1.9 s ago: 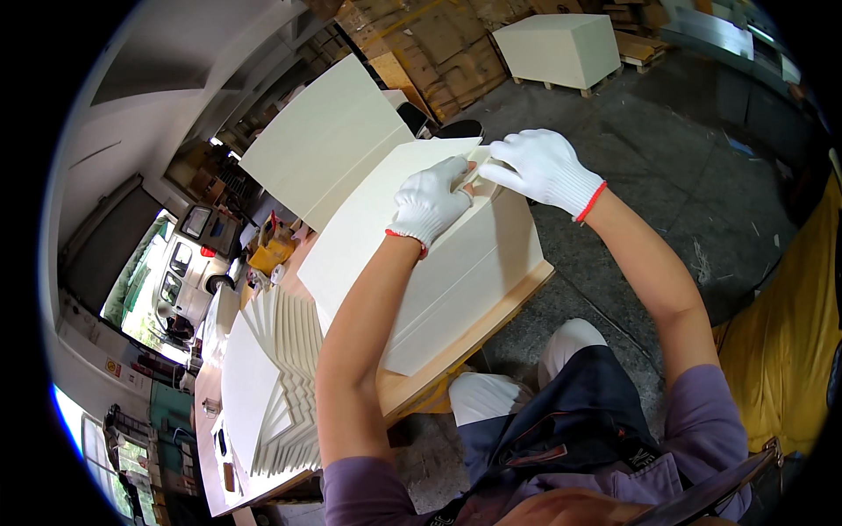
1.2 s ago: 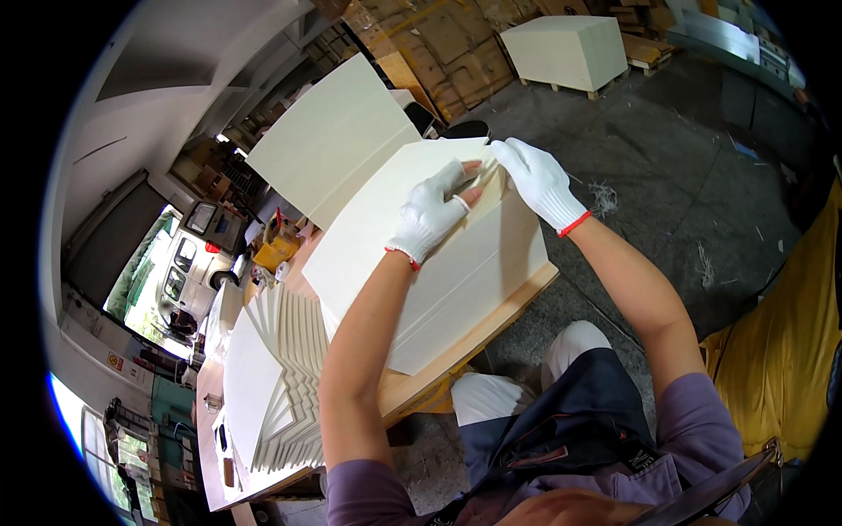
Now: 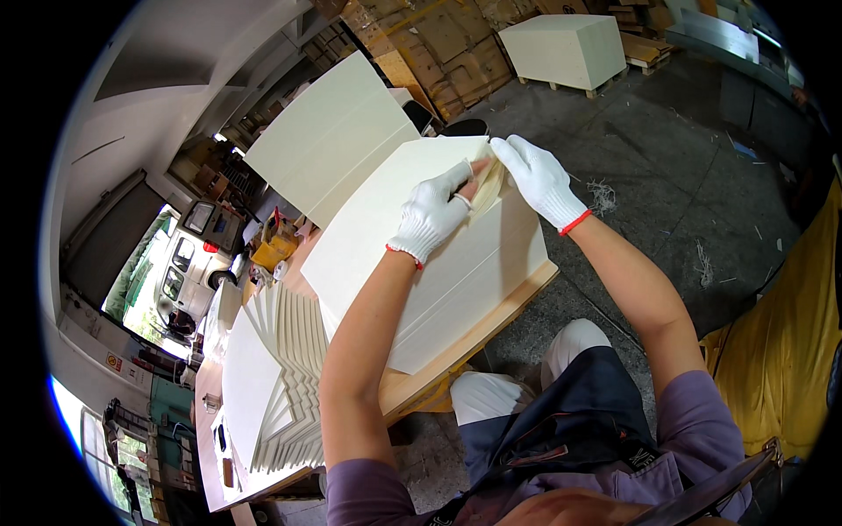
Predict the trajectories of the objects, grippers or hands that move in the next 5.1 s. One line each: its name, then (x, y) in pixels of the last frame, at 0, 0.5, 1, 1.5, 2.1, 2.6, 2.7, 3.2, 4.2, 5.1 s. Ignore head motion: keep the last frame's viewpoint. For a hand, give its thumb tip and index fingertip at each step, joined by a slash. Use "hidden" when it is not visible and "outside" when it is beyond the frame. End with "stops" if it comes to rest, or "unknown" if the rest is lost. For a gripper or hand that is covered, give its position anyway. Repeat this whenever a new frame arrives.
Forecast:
left hand: (473, 187)/(477, 173) (482, 199)/(480, 175) (466, 193)/(470, 163) (486, 193)/(480, 173) (467, 184)/(475, 171) (482, 190)/(479, 175) (483, 192)/(479, 174) (481, 190)/(484, 174) (486, 197)/(486, 173) (429, 306)/(415, 272)
right hand: (498, 142)/(506, 162) (498, 143)/(505, 160) (499, 147)/(510, 164) (500, 150)/(511, 164) (505, 170)/(524, 168) (495, 144)/(500, 159) (497, 144)/(504, 161) (500, 145)/(509, 160) (500, 146)/(511, 162) (443, 201)/(433, 198)

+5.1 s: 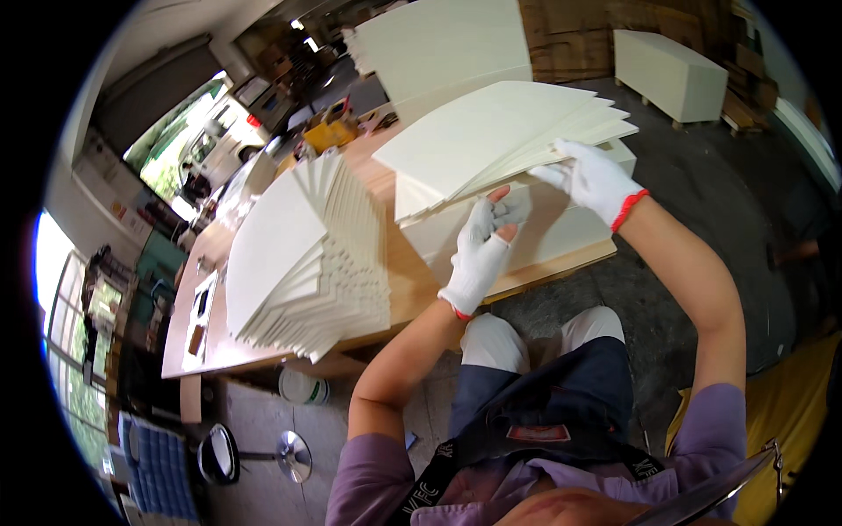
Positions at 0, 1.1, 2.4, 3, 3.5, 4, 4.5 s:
bunch of white paper sheets: (493, 134) (219, 206) (272, 228) stops
bunch of white paper sheets: hidden (501, 153) (501, 153) (501, 157) (485, 144) stops
left hand: (514, 226)/(508, 190) (221, 270)/(223, 248) (401, 254)/(376, 229) (398, 238)/(382, 223) (564, 150)/(564, 140) (567, 144)/(578, 133) (565, 153)/(582, 142)
right hand: (557, 140)/(545, 135) (290, 219)/(288, 228) (645, 170)/(658, 155) (631, 170)/(640, 163) (605, 148)/(628, 157) (607, 108)/(613, 138) (612, 151)/(636, 167)

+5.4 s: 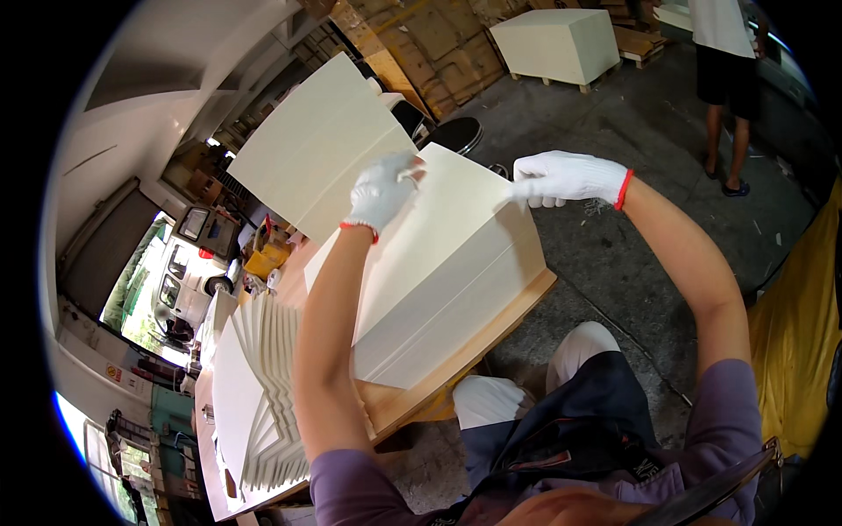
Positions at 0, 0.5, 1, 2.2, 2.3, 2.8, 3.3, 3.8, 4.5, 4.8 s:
bunch of white paper sheets: (401, 226) (377, 233) stops
left hand: (418, 178)/(412, 169) (450, 208)/(457, 191) (464, 209)/(456, 183) (454, 201)/(455, 182) (458, 205)/(456, 187) (466, 212)/(456, 190) (464, 209)/(459, 194) (467, 217)/(465, 187) (463, 206)/(463, 180) (473, 211)/(468, 188)
right hand: (505, 195)/(536, 199) (449, 155)/(477, 167) (481, 144)/(487, 166) (478, 145)/(492, 169) (479, 145)/(493, 168) (480, 144)/(492, 169) (479, 146)/(493, 167) (480, 146)/(496, 163) (478, 165)/(498, 178) (488, 154)/(502, 174)

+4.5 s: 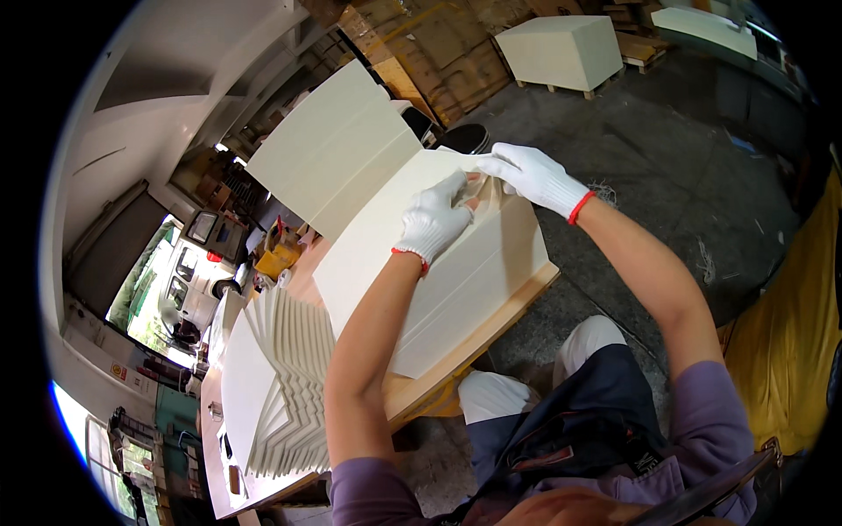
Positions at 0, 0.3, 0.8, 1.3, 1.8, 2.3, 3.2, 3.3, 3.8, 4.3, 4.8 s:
left hand: (471, 201)/(471, 178) (480, 205)/(475, 184) (471, 199)/(475, 181) (472, 197)/(475, 179) (477, 202)/(477, 183) (485, 210)/(481, 184) (474, 204)/(477, 184) (476, 207)/(477, 187) (472, 197)/(474, 178) (481, 205)/(479, 187) (484, 205)/(480, 188)

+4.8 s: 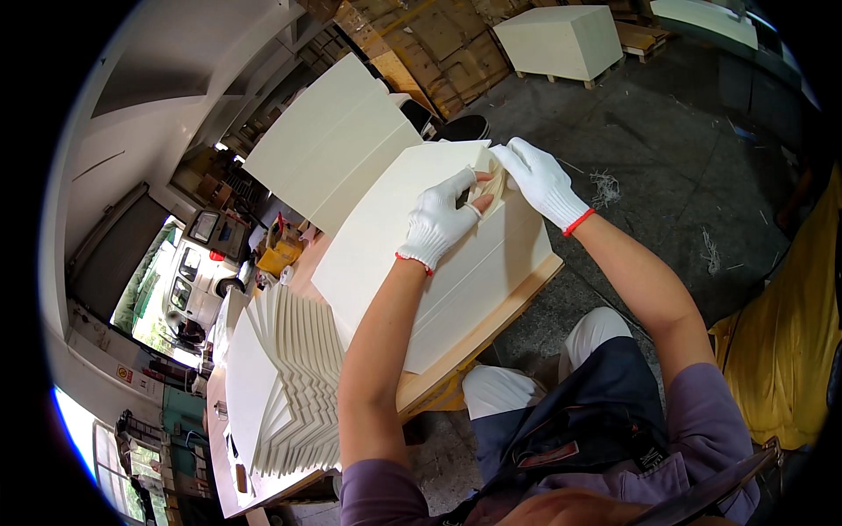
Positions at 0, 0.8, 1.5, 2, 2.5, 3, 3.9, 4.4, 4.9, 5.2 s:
bunch of white paper sheets: (392, 224) (392, 222) (389, 222) (390, 222) (389, 223) (390, 223) (391, 223) (390, 230) (399, 225) (433, 266)
left hand: (485, 197)/(481, 180) (487, 206)/(484, 177) (477, 192)/(474, 173) (480, 197)/(475, 178) (482, 201)/(481, 181) (485, 200)/(484, 184) (487, 206)/(490, 182) (473, 227)/(481, 205) (442, 312)/(441, 299) (377, 361)/(413, 326)
right hand: (498, 148)/(506, 163) (498, 148)/(508, 164) (487, 162)/(501, 165) (499, 150)/(503, 164) (498, 149)/(505, 164) (499, 151)/(508, 167) (499, 152)/(510, 164) (470, 166)/(461, 176) (452, 204)/(445, 198) (545, 206)/(533, 203)

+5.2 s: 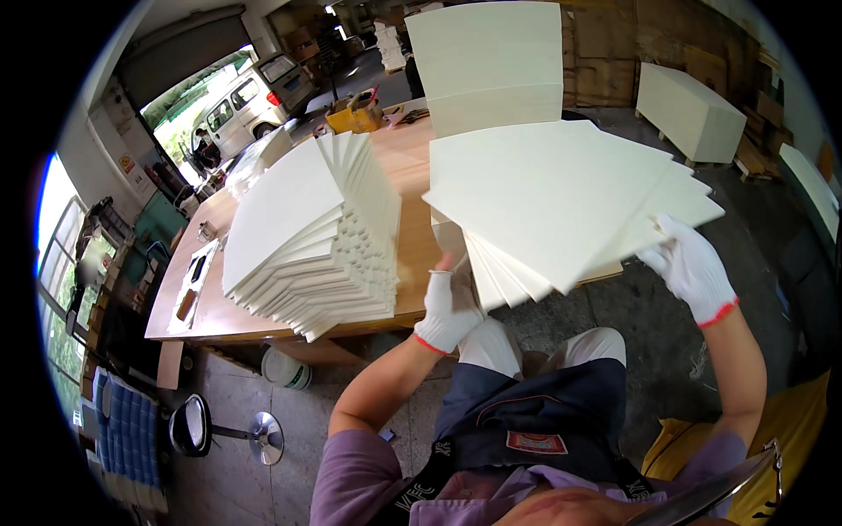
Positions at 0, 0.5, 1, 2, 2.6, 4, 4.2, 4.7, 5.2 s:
bunch of white paper sheets: (553, 200) (506, 210) (253, 157) (281, 192) stops
bunch of white paper sheets: hidden hidden (533, 167) (533, 167) (531, 154) stops
left hand: (444, 249)/(491, 240) (435, 272)/(429, 256) (240, 220)/(238, 216) (449, 291)/(447, 252) (589, 174)/(592, 169) (607, 188)/(611, 168) (603, 174)/(610, 159) (605, 187)/(607, 170) (607, 189)/(606, 171)
right hand: (663, 217)/(648, 210) (644, 218)/(627, 199) (303, 179)/(307, 191) (554, 257)/(553, 262) (626, 175)/(640, 185) (636, 158)/(631, 163) stops

